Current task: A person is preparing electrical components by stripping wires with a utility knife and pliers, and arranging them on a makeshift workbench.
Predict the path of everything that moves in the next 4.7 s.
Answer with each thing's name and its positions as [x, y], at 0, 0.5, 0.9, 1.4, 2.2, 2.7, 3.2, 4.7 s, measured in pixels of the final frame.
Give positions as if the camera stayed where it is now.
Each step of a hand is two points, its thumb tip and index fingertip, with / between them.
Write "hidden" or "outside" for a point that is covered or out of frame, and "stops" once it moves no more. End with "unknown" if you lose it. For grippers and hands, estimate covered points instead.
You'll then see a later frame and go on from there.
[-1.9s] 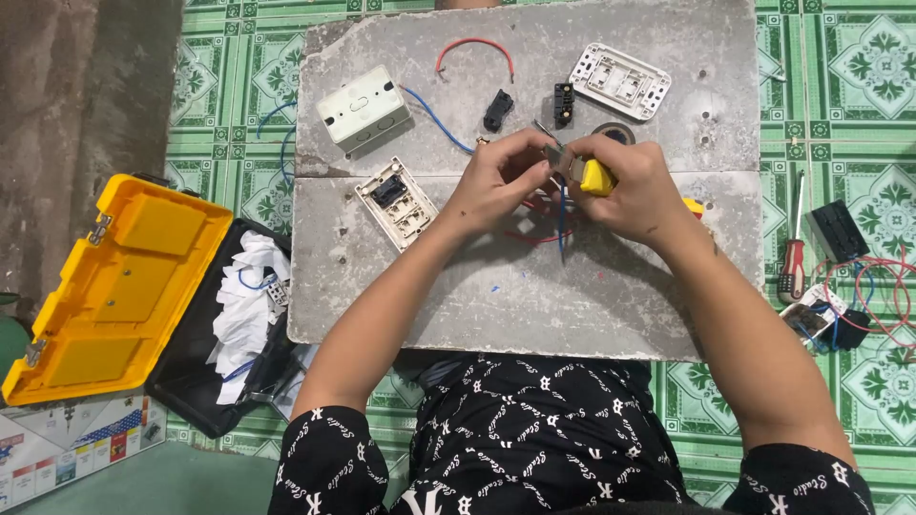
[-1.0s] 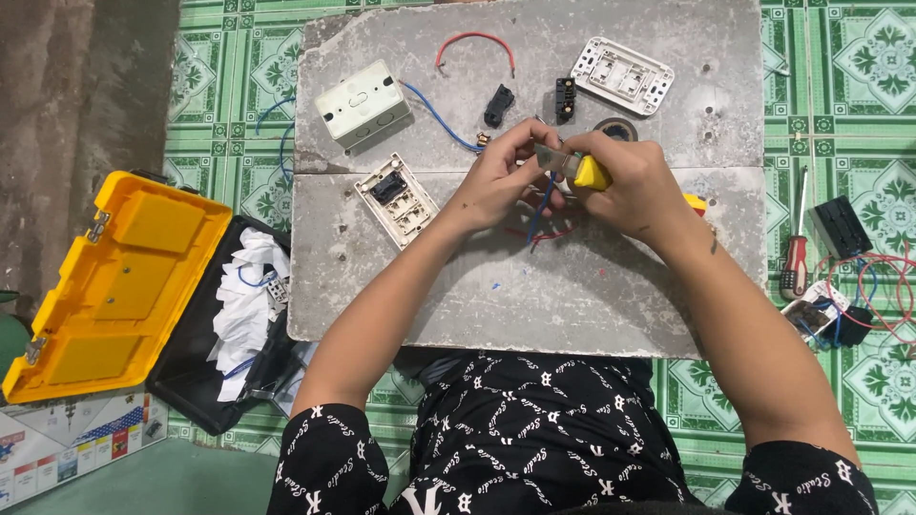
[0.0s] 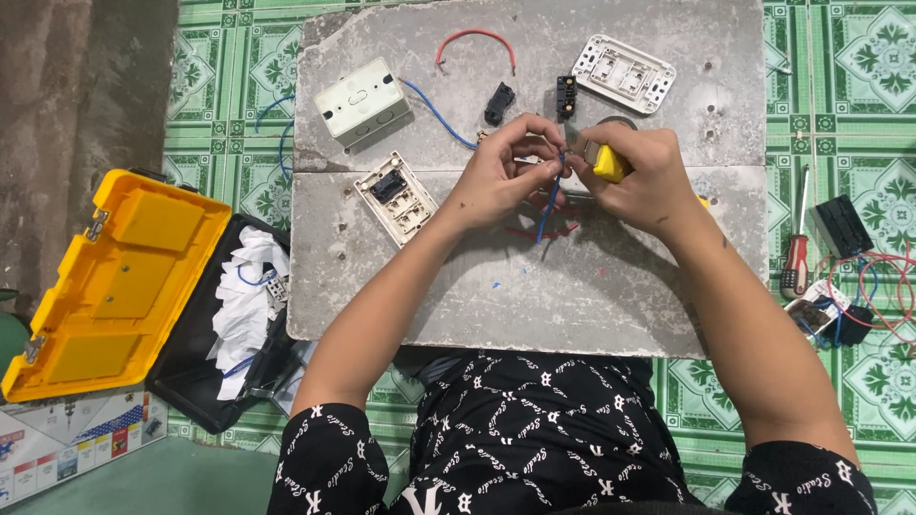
yellow utility knife: [604, 162] [603, 162] [603, 164] [605, 163] [597, 169] [588, 172] [583, 178] [596, 172]
short blue wire: [550, 205] [555, 205] [557, 205] [556, 207] [552, 210] [520, 204] [526, 222] [538, 189]
left hand: [559, 164]/[561, 139] [558, 162]/[559, 142] [560, 163]/[560, 145] [561, 162]/[561, 144] [558, 166]/[569, 141] [562, 161]/[561, 148] [560, 159]/[558, 164] [554, 157]/[566, 149]
right hand: [571, 158]/[579, 147] [571, 163]/[577, 148] [569, 170]/[577, 149] [568, 160]/[578, 149] [569, 180]/[573, 150] [562, 187]/[568, 154] [559, 193]/[560, 159] [560, 187]/[570, 158]

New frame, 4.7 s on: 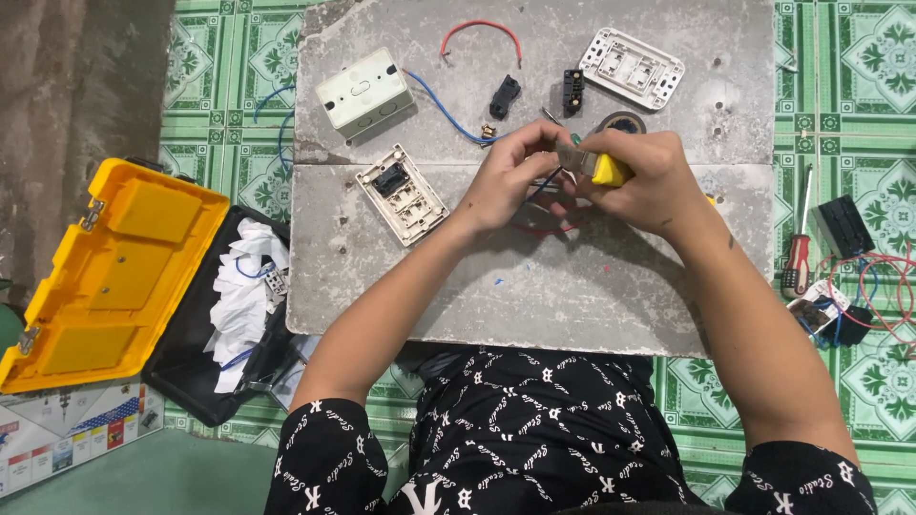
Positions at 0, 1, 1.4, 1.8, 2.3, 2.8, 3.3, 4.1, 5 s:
yellow utility knife: [603, 169] [614, 159] [613, 160] [610, 160] [641, 146] [660, 169] [631, 208] [615, 216] [603, 236]
short blue wire: [544, 185] [545, 165] [544, 165] [543, 165] [542, 164] [552, 168] [553, 170] [557, 171] [541, 191]
left hand: [561, 153]/[574, 144] [563, 155]/[577, 155] [561, 152]/[574, 153] [563, 156]/[575, 157] [566, 161]/[570, 154] [575, 170]/[580, 161] [570, 162]/[579, 158] [573, 166]/[583, 161] [555, 187]/[561, 180]
right hand: [565, 183]/[577, 154] [585, 159]/[593, 146] [585, 166]/[590, 146] [585, 168]/[590, 145] [604, 156]/[617, 137] [639, 178]/[635, 166] [614, 197]/[599, 178] [594, 200]/[582, 198] [592, 234]/[590, 208]

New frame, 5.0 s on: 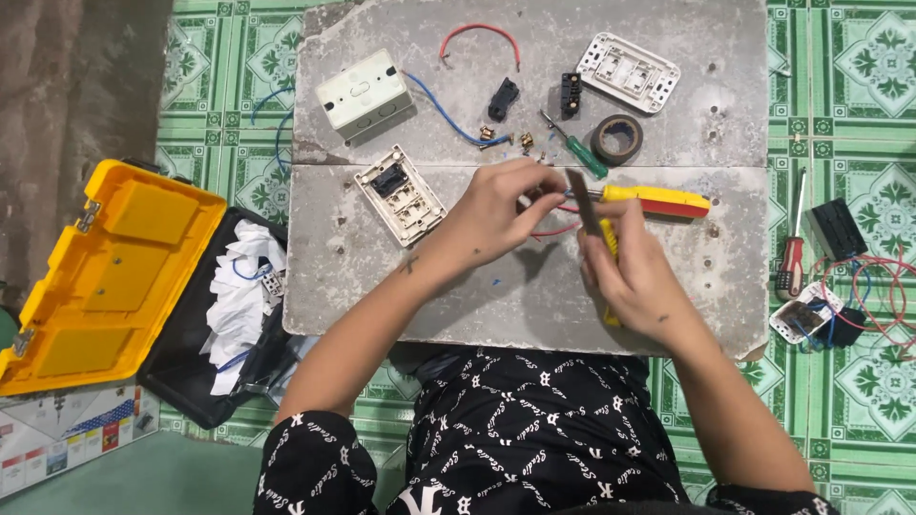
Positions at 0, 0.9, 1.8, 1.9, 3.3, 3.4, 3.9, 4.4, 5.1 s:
yellow utility knife: [603, 243] [533, 254] [533, 259] [534, 259] [525, 267] [525, 268] [524, 271] [527, 274] [567, 262]
short blue wire: [542, 197] [486, 227] [486, 228] [486, 228] [488, 231] [488, 231] [487, 231] [484, 223] [481, 223]
left hand: [556, 194]/[563, 187] [499, 223]/[505, 216] [499, 224]/[501, 221] [499, 226]/[502, 223] [497, 227]/[499, 229] [497, 227]/[499, 229] [496, 226]/[497, 229] [493, 224]/[495, 223] [501, 219]/[502, 218]
right hand: [592, 241]/[591, 215] [531, 272]/[528, 239] [529, 256]/[526, 226] [530, 258]/[531, 228] [523, 284]/[533, 234] [523, 285]/[533, 235] [523, 292]/[532, 238] [530, 294]/[537, 239] [566, 274]/[566, 233]

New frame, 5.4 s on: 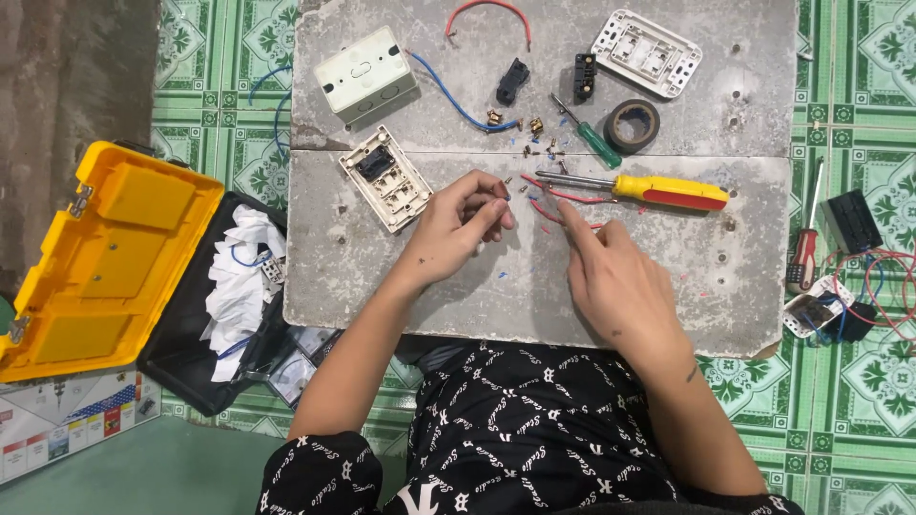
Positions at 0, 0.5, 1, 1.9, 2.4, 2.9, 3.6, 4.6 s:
yellow utility knife: [582, 236] [597, 218] [617, 231] stops
short blue wire: [481, 205] [478, 200] [532, 193] [577, 107] [570, 99] [567, 95] [574, 98] [582, 112]
left hand: [499, 201]/[506, 201] [496, 193]/[505, 191] [537, 188]/[547, 189] [572, 106]/[584, 95] [550, 104]/[560, 97] [531, 87]/[543, 81] [537, 95]/[550, 92] [542, 103]/[558, 101]
right hand: [580, 254]/[565, 205] [586, 237]/[575, 203] [554, 216]/[550, 176] [587, 88]/[577, 90] [599, 92]/[591, 83] [605, 100]/[598, 91] [612, 92]/[599, 86] [622, 93]/[605, 87]

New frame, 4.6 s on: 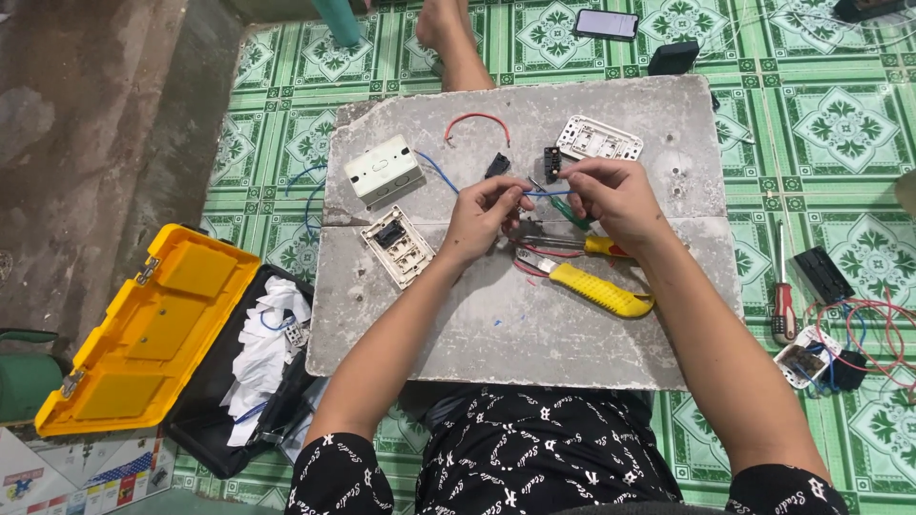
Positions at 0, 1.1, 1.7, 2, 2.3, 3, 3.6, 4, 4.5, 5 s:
short blue wire: [548, 193] [543, 186] [545, 189] [559, 192] [578, 210] [598, 202] [585, 207] [577, 210] [613, 181] [567, 210]
short red wire: [551, 255] [551, 255] [551, 255] [551, 255] [551, 255] [558, 254] [554, 256] [551, 256] [548, 217] [528, 187]
left hand: [518, 189]/[530, 187] [513, 183]/[524, 182] [516, 185]/[527, 185] [530, 211]/[528, 178] [531, 251]/[536, 254] [542, 246]/[546, 243] [525, 250]/[531, 243] [528, 251]/[534, 244] [532, 220]/[534, 221] [525, 211]/[531, 200]
right hand: [574, 178]/[562, 175] [575, 178]/[564, 174] [571, 179]/[560, 177] [583, 168]/[571, 167] [582, 171]/[577, 154] [600, 159]/[602, 138] [587, 173]/[592, 134] [587, 173]/[589, 138] [641, 138]/[651, 120] [569, 180]/[596, 116]

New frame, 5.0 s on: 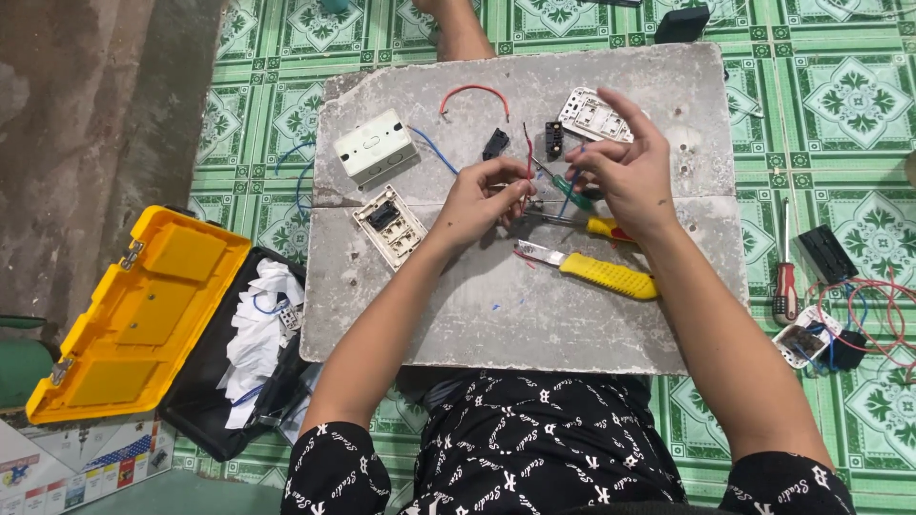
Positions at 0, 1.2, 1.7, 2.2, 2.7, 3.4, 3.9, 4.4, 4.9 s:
short blue wire: [570, 189] [550, 202] [549, 204] [549, 205] [548, 205] [549, 204] [553, 200] [554, 195] [556, 191]
short red wire: [530, 164] [543, 183] [543, 184] [543, 184] [544, 185] [545, 187] [549, 184] stops
left hand: [526, 190]/[532, 178] [538, 205]/[541, 192] [538, 207]/[543, 194] [538, 208]/[543, 194] [540, 208]/[543, 194] [541, 204]/[544, 193] [547, 213]/[546, 203] stops
right hand: [573, 156]/[602, 87] [560, 169]/[564, 128] [560, 170]/[562, 127] [558, 170]/[560, 132] [557, 171]/[558, 134] [559, 161]/[555, 150] [562, 158]/[560, 151] [562, 158]/[559, 156] [572, 153]/[564, 154]

